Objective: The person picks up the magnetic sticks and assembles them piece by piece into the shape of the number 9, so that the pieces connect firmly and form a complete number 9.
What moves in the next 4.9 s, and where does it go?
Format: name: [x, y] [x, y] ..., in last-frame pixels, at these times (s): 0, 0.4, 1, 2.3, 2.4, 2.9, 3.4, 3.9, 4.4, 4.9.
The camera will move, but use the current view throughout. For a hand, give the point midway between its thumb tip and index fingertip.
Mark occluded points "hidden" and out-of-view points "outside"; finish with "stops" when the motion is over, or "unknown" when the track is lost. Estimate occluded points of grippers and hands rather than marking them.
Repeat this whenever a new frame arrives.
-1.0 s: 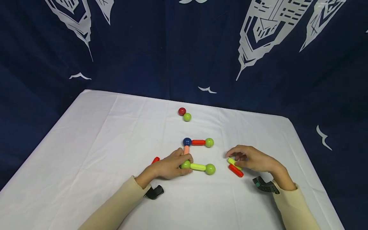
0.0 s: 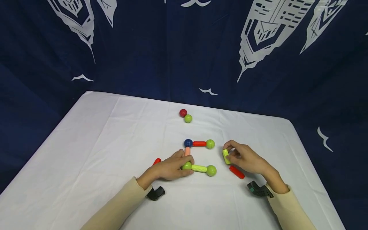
lime green magnetic stick: [227, 157] [218, 155] [214, 157] stops
left hand: [196, 171] [197, 170] [197, 171] [197, 170] [197, 170] [197, 167] [197, 167] [198, 165] [197, 160] [196, 161]
right hand: [229, 154] [222, 152] [218, 152] [215, 147] [215, 147] [214, 147] [221, 149] [233, 160] [241, 172] [236, 173]

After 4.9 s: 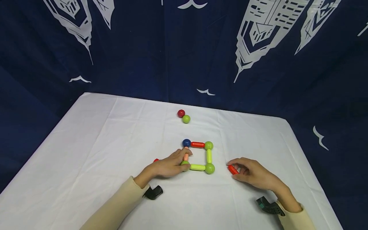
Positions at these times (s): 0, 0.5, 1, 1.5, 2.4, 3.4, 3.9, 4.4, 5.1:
red magnetic stick: [233, 171] [225, 176] [217, 180] [213, 181] stops
left hand: [195, 161] [195, 160] [195, 161] [195, 161] [196, 161] [191, 126] [190, 118] [192, 119] [194, 127]
right hand: [234, 172] [226, 175] [219, 172] [216, 173] [214, 169] [211, 172] stops

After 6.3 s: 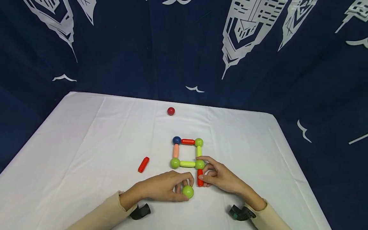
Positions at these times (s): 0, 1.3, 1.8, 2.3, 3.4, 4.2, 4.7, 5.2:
green magnetic ball: [188, 192] [199, 194] stops
red magnetic stick: [144, 164] [144, 164] [144, 164] [144, 164] [144, 165] [145, 163] [148, 166] [161, 174]
left hand: [194, 195] [204, 197] [204, 195] [203, 194] [149, 169] [145, 166] [147, 168] [162, 175]

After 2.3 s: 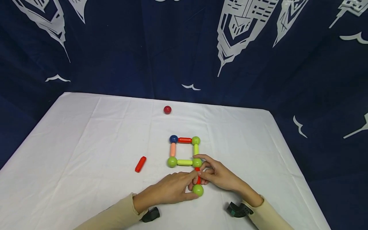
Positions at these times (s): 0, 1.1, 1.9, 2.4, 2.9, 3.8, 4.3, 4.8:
red magnetic stick: [140, 164] [140, 164] [141, 163] [144, 165] [157, 173] [183, 187] stops
left hand: [200, 192] [146, 169] [142, 166] [144, 168] [158, 175] [182, 187] stops

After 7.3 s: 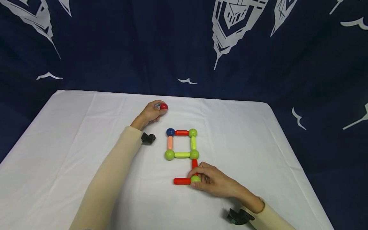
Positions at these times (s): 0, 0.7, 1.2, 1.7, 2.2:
lime green magnetic stick: [193, 143] [192, 137] [189, 130] stops
red magnetic stick: [195, 167] [194, 158] [190, 150] stops
green magnetic ball: [195, 180] [194, 171] [190, 162] stops
red magnetic stick: [182, 181] [181, 172] [177, 163] stops
red magnetic ball: [164, 107] [158, 138] [161, 159] [162, 161] [163, 161]
multicolored magnetic stick-and-ball assembly: [182, 155] [181, 147] [178, 140] stops
left hand: [170, 107] [165, 140] [168, 160] [169, 162] [170, 163]
right hand: [194, 183] [193, 173] [189, 164] stops

